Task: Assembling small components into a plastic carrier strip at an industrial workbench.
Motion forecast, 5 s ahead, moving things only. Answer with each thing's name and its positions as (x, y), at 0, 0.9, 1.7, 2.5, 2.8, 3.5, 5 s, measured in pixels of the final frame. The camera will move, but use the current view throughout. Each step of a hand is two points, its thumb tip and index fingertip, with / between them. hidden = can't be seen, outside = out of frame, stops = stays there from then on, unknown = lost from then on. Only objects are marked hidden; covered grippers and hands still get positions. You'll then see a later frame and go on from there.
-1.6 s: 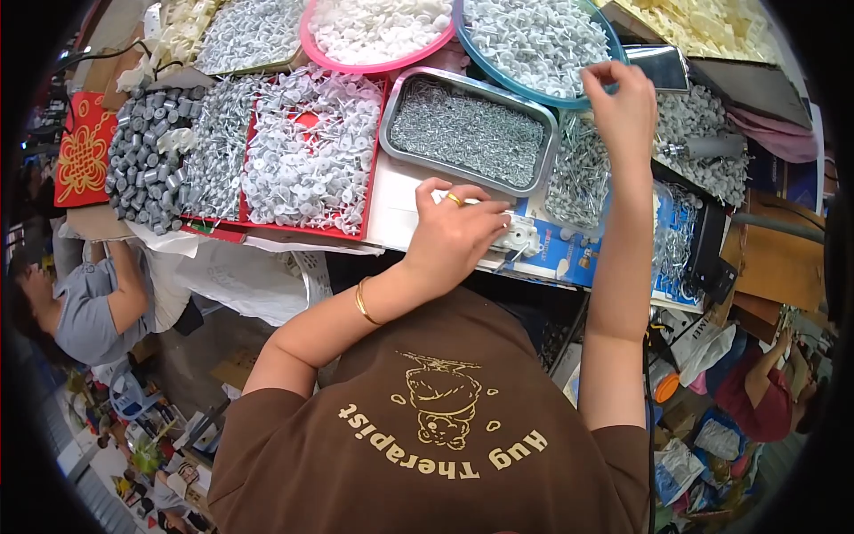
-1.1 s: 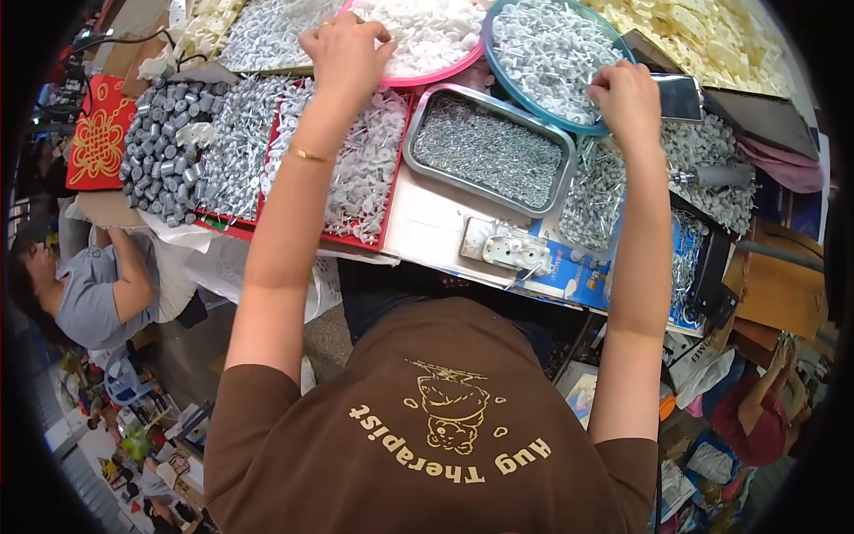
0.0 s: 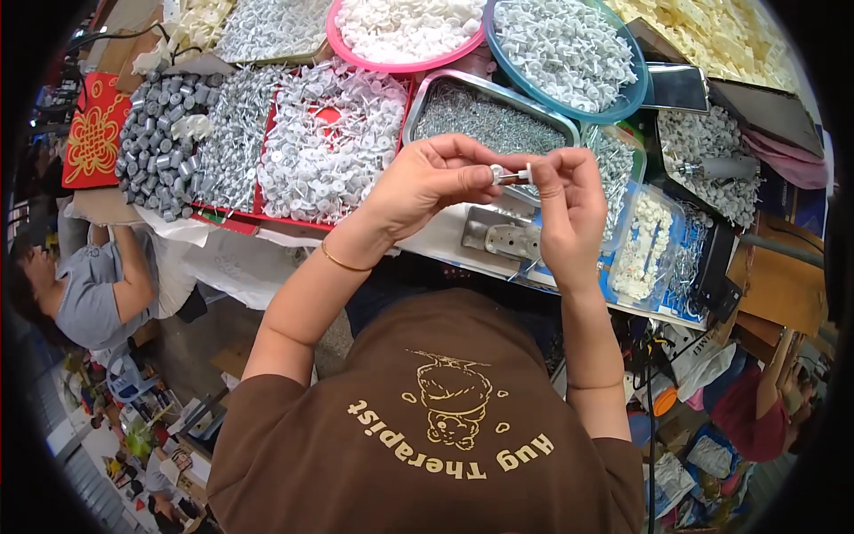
left hand: (485, 168)/(492, 159) (506, 237)/(501, 229) (282, 19)/(286, 14) (277, 8)/(268, 7) (443, 140)/(448, 126) (490, 263)/(494, 252) (219, 126)/(217, 113)
right hand: (536, 161)/(535, 164) (474, 112)/(488, 113) (518, 150)/(523, 146) (566, 185)/(568, 183) (543, 187)/(532, 175) (514, 248)/(508, 225) (695, 170)/(697, 163)

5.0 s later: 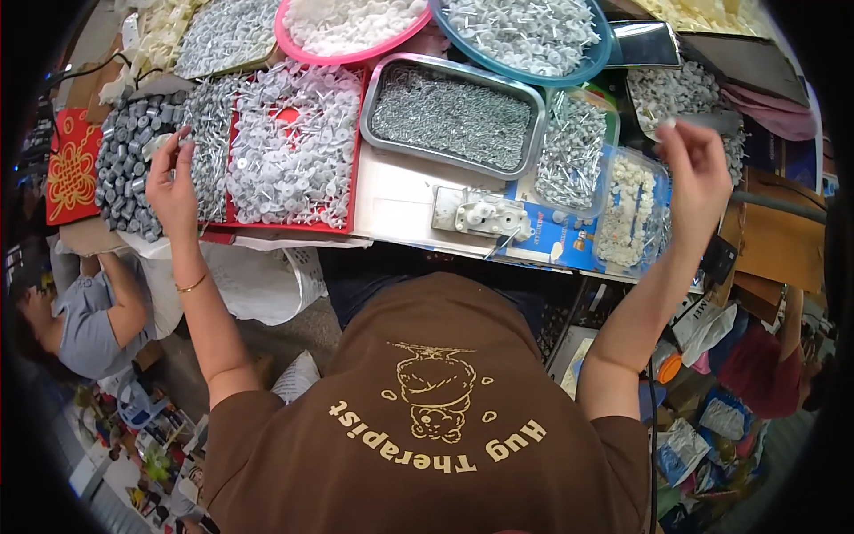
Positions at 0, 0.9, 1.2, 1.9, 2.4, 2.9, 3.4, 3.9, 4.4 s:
cream perforated plastic cover: hidden hidden hidden hidden (568, 116) (559, 145) (561, 222) (591, 222) (529, 218)
gray metal cylinder: hidden hidden hidden hidden hidden (332, 142) (512, 219) (513, 220) hidden
small pale gear with shaft: (666, 127) (490, 218) hidden hidden hidden hidden hidden hidden hidden
left hand: (185, 144)/(183, 131) (451, 233)/(470, 225) (459, 232)/(458, 216) (176, 155)/(170, 143) (162, 179)/(145, 176) (349, 156)/(335, 127) (515, 240)/(502, 208) (518, 243)/(507, 212) (456, 228)/(458, 202)
right hand: (669, 129)/(671, 122) (496, 225)/(501, 215) (539, 158)/(542, 146) outside (607, 122)/(600, 110) (585, 163)/(580, 126) (531, 220)/(534, 213) (596, 230)/(583, 206) (532, 231)/(550, 203)

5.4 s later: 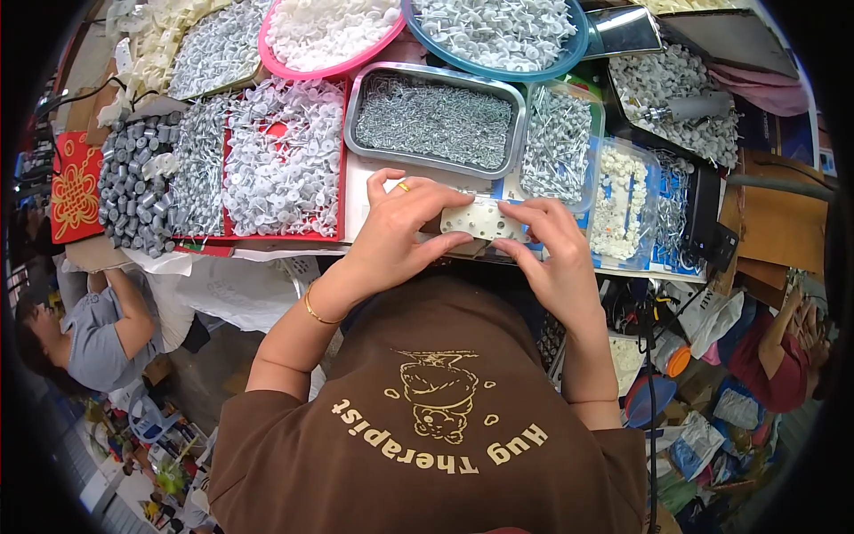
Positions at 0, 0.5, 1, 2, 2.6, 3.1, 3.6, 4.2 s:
left hand: (466, 243)/(468, 201) (465, 241)/(467, 200) (467, 243)/(470, 196) (448, 235)/(460, 201) (466, 237)/(458, 203) (469, 233)/(448, 207) (451, 229)/(458, 197) (453, 237)/(462, 192)
right hand: (502, 244)/(506, 205) (507, 235)/(507, 198) (509, 236)/(505, 199) (493, 238)/(502, 208) (480, 268)/(497, 241) (489, 252)/(501, 249) (624, 187)/(630, 187) (569, 234)/(577, 223)

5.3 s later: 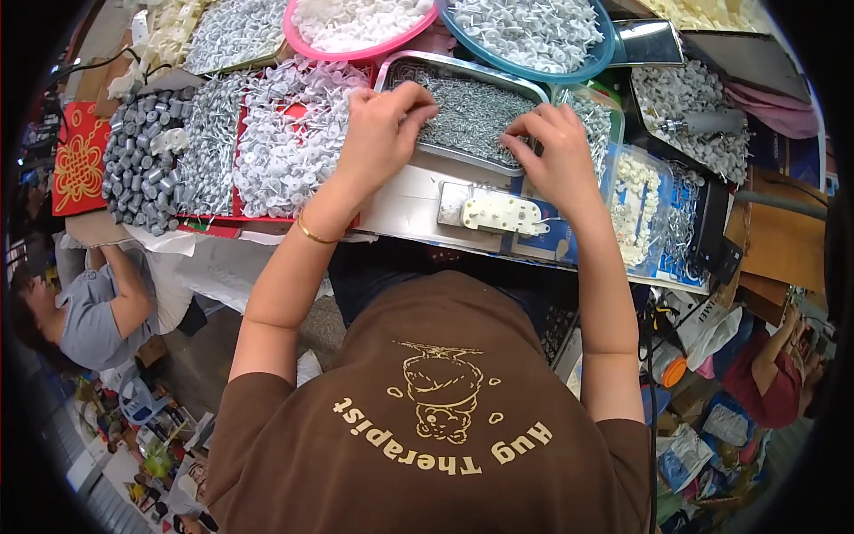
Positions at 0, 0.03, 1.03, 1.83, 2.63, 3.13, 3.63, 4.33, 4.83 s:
gray electric screwdriver: (714, 121) (714, 121) (714, 121) (714, 121) (714, 121) (714, 118) (754, 155) (669, 210) (699, 231)
cream perforated plastic cover: (502, 214) (502, 214) (502, 214) (502, 214) (502, 214) (502, 214) (502, 214) (514, 210) (523, 210)
left hand: (431, 115)/(430, 114) (431, 119)/(432, 117) (460, 225)/(464, 219) (430, 174)/(439, 163) (494, 234)/(499, 228) (497, 231)/(499, 229) (445, 125)/(437, 124) (494, 235)/(495, 226) (509, 240)/(517, 218)
right hand: (508, 140)/(517, 135) (511, 138)/(518, 134) (518, 205)/(518, 194) (512, 145)/(515, 139) (624, 154)/(617, 141) (690, 99)/(735, 115) (771, 138)/(748, 110) (663, 196)/(611, 145) (718, 222)/(657, 155)

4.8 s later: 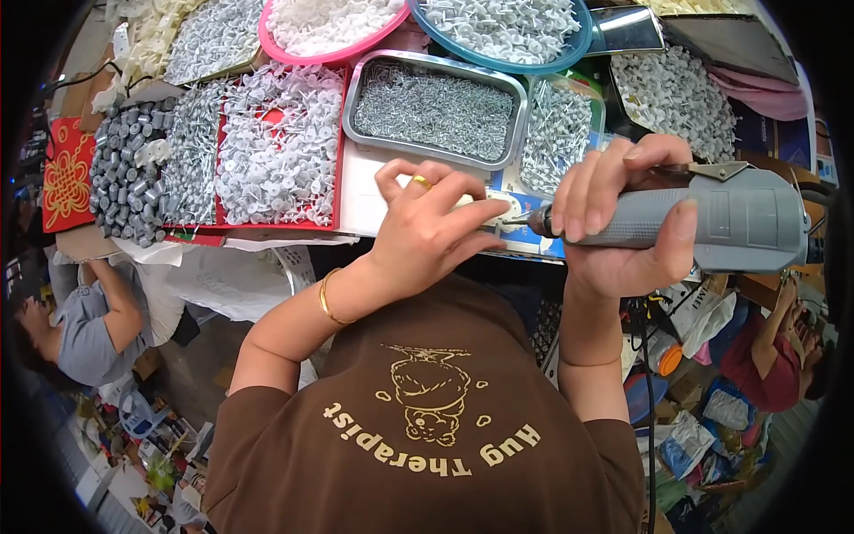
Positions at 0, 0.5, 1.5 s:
gray electric screwdriver: (683, 220) (686, 247) (603, 198)
cream perforated plastic cover: (499, 207) (490, 208) (474, 210)
left hand: (490, 237)/(496, 215) (511, 242)/(508, 232) (461, 228)/(457, 187)
right hand: (703, 210)/(635, 143) (616, 225)/(599, 170) (510, 210)/(523, 172)

